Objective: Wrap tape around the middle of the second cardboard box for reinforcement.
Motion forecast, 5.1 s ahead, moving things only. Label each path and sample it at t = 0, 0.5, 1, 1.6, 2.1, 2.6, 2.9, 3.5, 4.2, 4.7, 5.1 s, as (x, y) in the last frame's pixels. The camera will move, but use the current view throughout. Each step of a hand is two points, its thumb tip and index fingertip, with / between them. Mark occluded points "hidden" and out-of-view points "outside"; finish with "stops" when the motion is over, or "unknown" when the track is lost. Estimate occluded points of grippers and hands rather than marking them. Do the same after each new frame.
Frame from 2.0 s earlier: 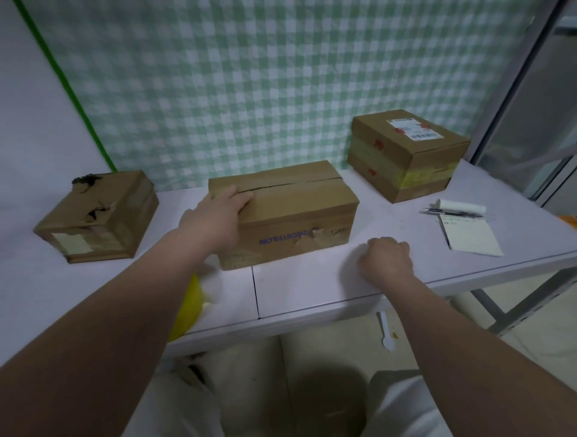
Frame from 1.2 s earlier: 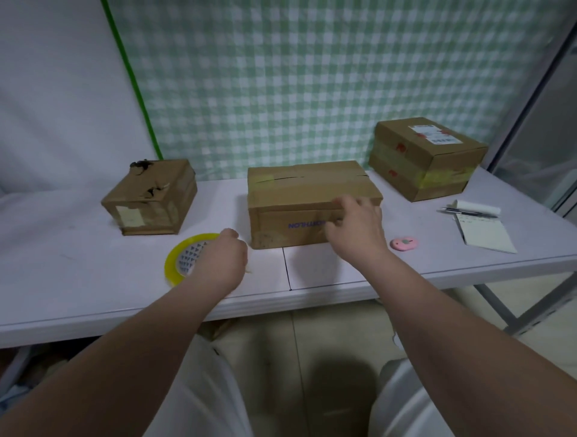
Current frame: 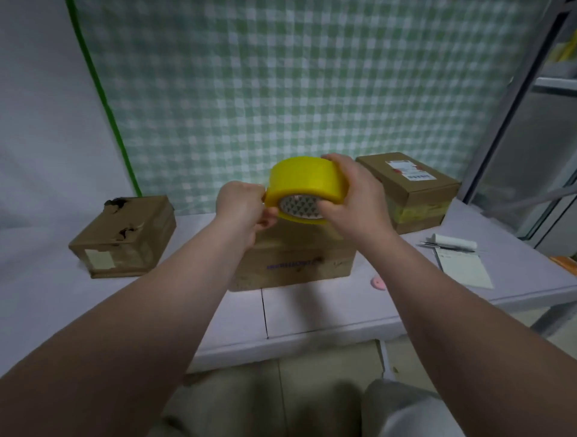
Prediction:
Decathlon cardboard box: (296, 252) (296, 252) (296, 252) (296, 252) (296, 252) (296, 252) (283, 262) (283, 262) (283, 262) (287, 258) (256, 265)
yellow tape roll: (306, 190) (304, 186) (298, 196) (290, 193) (279, 198) (281, 202) (280, 202) (281, 201) (283, 200) (316, 199) (284, 203)
left hand: (262, 196)/(269, 194) (263, 191)/(267, 199) (253, 199)/(258, 210) (195, 198)/(197, 202) (197, 220)/(200, 231) (204, 227)/(206, 241) (215, 229)/(215, 245) (234, 231)/(222, 217) (269, 237)/(252, 212) (273, 237)/(264, 215) (251, 242)/(252, 216)
right hand: (319, 200)/(324, 152) (307, 186)/(316, 170) (308, 204)/(309, 204) (301, 180)/(300, 167) (286, 193)/(283, 166) (290, 202)/(290, 169) (291, 203)/(296, 171) (292, 201)/(298, 171) (295, 205)/(295, 181) (324, 213)/(324, 200) (294, 215)/(297, 208)

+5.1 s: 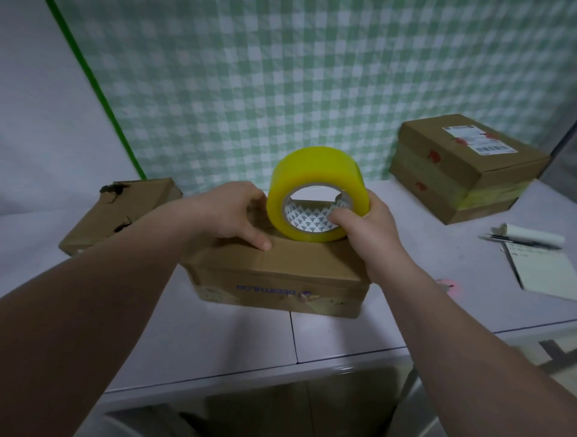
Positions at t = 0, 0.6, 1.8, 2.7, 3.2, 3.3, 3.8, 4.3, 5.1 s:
Decathlon cardboard box: (279, 264) (285, 260) (288, 259) (286, 255) (273, 252) (274, 250) (272, 250) (272, 251) (287, 220)
yellow tape roll: (317, 195) (363, 198) (410, 246) (400, 243) (401, 246) (400, 246) (402, 249) (403, 249) (349, 81)
left hand: (274, 246)/(274, 208) (286, 251)/(290, 210) (310, 256)/(314, 214) (278, 240)/(226, 198) (373, 276)/(317, 215) (389, 284)/(337, 218) (385, 282)/(367, 222) (388, 284)/(369, 220) (329, 136)/(319, 148)
right hand: (330, 211)/(336, 202) (383, 192)/(378, 156) (429, 224)/(396, 193) (415, 214)/(394, 195) (419, 214)/(399, 198) (420, 217)/(399, 200) (426, 220)/(401, 201) (429, 225)/(403, 203) (351, 34)/outside

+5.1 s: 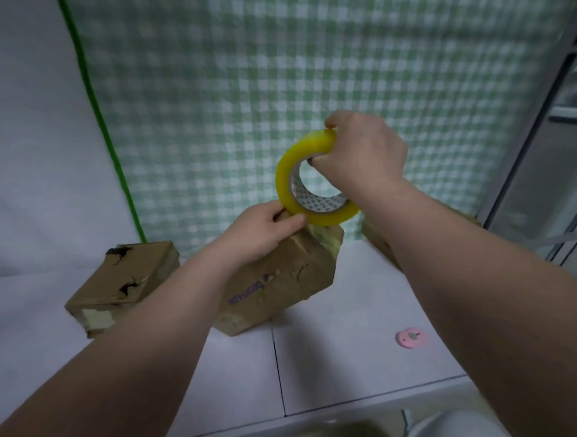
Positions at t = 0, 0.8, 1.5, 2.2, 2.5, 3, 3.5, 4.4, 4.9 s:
Decathlon cardboard box: (275, 277) (243, 246) (279, 254) (285, 259) (279, 259) (280, 256) (283, 253) (278, 298) (292, 324)
yellow tape roll: (318, 178) (252, 160) (268, 152) (275, 158) (313, 179) (336, 225) (331, 263) (266, 225) (257, 261)
left hand: (306, 214)/(299, 221) (261, 219)/(221, 179) (277, 235)/(260, 202) (292, 231)/(266, 203) (286, 228)/(259, 206) (291, 227)/(264, 205) (295, 232)/(267, 202) (230, 262)/(230, 274) (235, 310)/(245, 313)
right hand: (318, 152)/(327, 127) (230, 118)/(256, 130) (266, 111)/(272, 132) (273, 127)/(277, 143) (306, 117)/(308, 140) (334, 168)/(332, 192) (330, 216)/(328, 244) (280, 231)/(287, 207) (275, 263)/(277, 249)

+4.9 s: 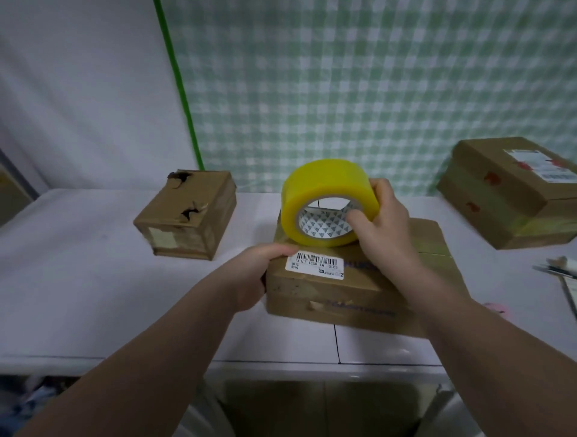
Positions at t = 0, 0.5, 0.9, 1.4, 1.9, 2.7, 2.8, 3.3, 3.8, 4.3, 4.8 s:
Decathlon cardboard box: (359, 278) (357, 279) (358, 279) (359, 278) (356, 278) (339, 275) (332, 274) (333, 267) (339, 270) stops
yellow tape roll: (328, 204) (328, 205) (328, 204) (327, 202) (327, 203) (369, 205) (360, 203) (434, 213) (482, 224) (466, 266) (452, 273)
left hand: (297, 252)/(306, 257) (299, 258)/(305, 250) (301, 256)/(301, 233) (299, 263)/(309, 262) (322, 253)/(307, 217) (346, 265)/(335, 218) (340, 262)/(329, 217) (330, 258)/(326, 221) (361, 269)/(355, 221) (361, 268)/(358, 218) (351, 255)/(297, 206)
right hand: (349, 208)/(354, 192) (349, 210)/(356, 194) (348, 211)/(355, 195) (347, 209)/(355, 195) (345, 210)/(355, 198) (385, 213)/(391, 207) (378, 209)/(386, 204) (461, 197)/(455, 159) (495, 204)/(474, 166) (489, 247)/(456, 216) (485, 262)/(460, 227)

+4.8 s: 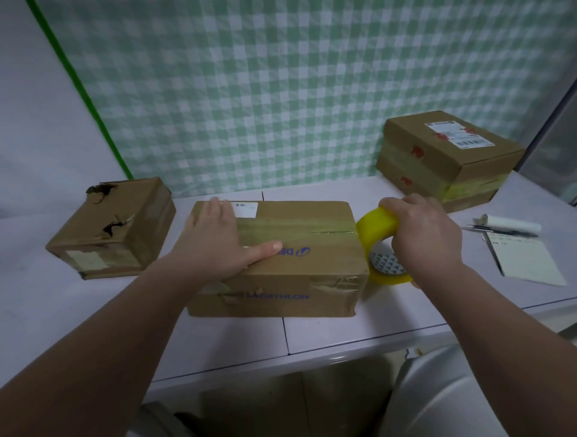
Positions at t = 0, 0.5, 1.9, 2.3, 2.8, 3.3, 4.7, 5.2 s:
Decathlon cardboard box: (275, 259) (271, 259) (257, 239) (259, 216) (198, 199) (207, 169) (265, 210) (279, 235)
yellow tape roll: (386, 246) (385, 249) (388, 196) (318, 73) (223, 51) (233, 63) (277, 315) (271, 370)
left hand: (280, 245)/(229, 203) (327, 252)/(273, 207) (376, 234)/(345, 177) (286, 128)/(269, 109) (226, 112)/(193, 115) (219, 196)/(186, 95) (286, 269)/(304, 272) (284, 311)/(301, 320)
right hand: (412, 230)/(387, 201) (411, 234)/(387, 207) (403, 174)/(422, 148) (302, 28)/(342, 2) (192, 0)/outside outside/(231, 10) (273, 226)/(274, 202) (264, 270)/(264, 230)

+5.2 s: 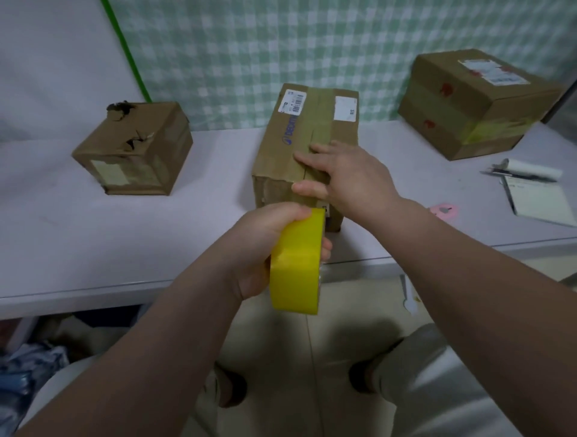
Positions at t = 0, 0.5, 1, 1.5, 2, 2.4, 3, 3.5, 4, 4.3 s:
yellow tape roll: (298, 261) (300, 283) (304, 288) (306, 293) (304, 294) (300, 294) (296, 296) (283, 323) (287, 336) (297, 328)
small pink cutter: (443, 212) (443, 212) (394, 218) (374, 220) (334, 208) (314, 212) (330, 213) (338, 229) (348, 262) (356, 263)
left hand: (312, 211)/(327, 222) (319, 230)/(327, 225) (320, 233)/(324, 232) (323, 237)/(326, 232) (326, 239)/(329, 240) (316, 236)/(327, 244) (320, 239)/(327, 243) (315, 266)/(322, 262) (316, 284)/(319, 264) (326, 291)/(326, 240)
right hand: (291, 181)/(291, 147) (391, 153)/(378, 163) (400, 218)/(387, 211) (370, 217)/(362, 219) (322, 206)/(329, 210) (309, 204)/(320, 210) (332, 206)/(338, 213) (345, 229)/(349, 233) (309, 260)/(315, 268) (316, 259)/(324, 266)

